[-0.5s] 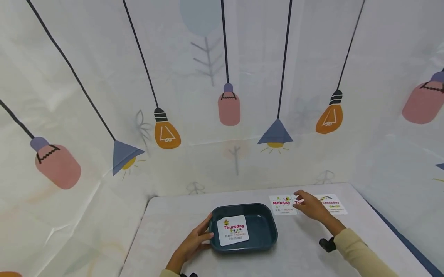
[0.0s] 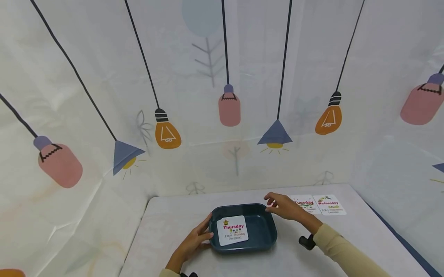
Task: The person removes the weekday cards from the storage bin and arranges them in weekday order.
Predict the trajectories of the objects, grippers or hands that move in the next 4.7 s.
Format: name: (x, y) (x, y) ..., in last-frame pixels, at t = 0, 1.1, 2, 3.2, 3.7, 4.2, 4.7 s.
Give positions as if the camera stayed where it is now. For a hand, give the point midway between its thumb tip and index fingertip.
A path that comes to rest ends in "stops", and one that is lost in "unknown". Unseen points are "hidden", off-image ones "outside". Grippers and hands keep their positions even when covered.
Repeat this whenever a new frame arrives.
Thursday card: (232, 230) (232, 230) (232, 231) (233, 221) (238, 221) (248, 222) (254, 215)
right hand: (267, 209) (237, 221) (235, 234) (230, 222) (236, 219) (245, 219) (254, 211)

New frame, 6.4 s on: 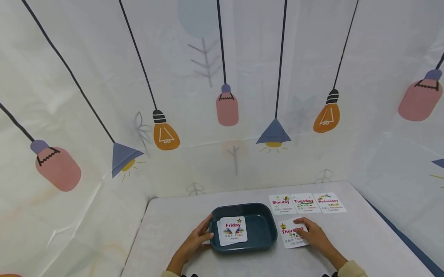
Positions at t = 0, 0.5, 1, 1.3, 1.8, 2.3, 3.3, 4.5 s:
right hand: (297, 230) (297, 233) (300, 237) (300, 238) (300, 238) (290, 226) (247, 218) (235, 234)

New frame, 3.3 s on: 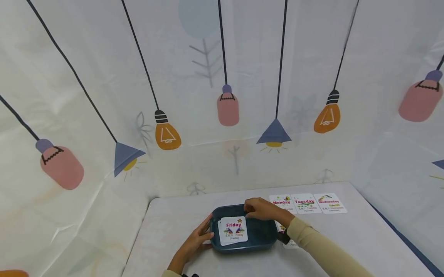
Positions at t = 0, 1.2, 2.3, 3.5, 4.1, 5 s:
Friday card: (233, 230) (233, 231) (233, 232) (235, 225) (237, 222) (285, 209)
right hand: (247, 217) (236, 233) (234, 234) (234, 225) (239, 217) (292, 203)

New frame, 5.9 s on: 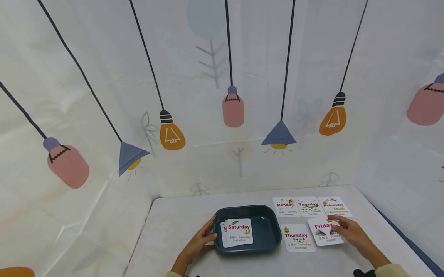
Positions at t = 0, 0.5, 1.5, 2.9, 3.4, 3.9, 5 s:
right hand: (334, 225) (333, 231) (329, 238) (312, 229) (286, 219) (259, 219) (242, 234)

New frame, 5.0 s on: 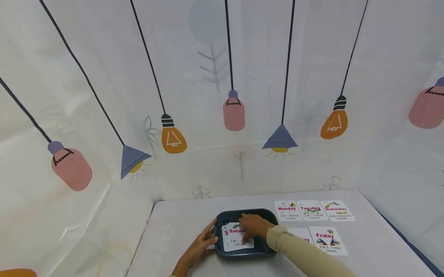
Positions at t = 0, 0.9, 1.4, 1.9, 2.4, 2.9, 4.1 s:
Saturday card: (240, 235) (240, 236) (240, 236) (238, 232) (246, 228) (262, 219) (339, 220)
right hand: (243, 238) (241, 239) (239, 238) (235, 229) (244, 224) (265, 214) (350, 215)

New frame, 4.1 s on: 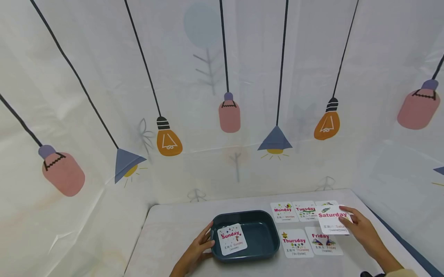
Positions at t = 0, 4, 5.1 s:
Saturday card: (334, 220) (351, 239) (355, 240)
right hand: (344, 215) (355, 238) (289, 214)

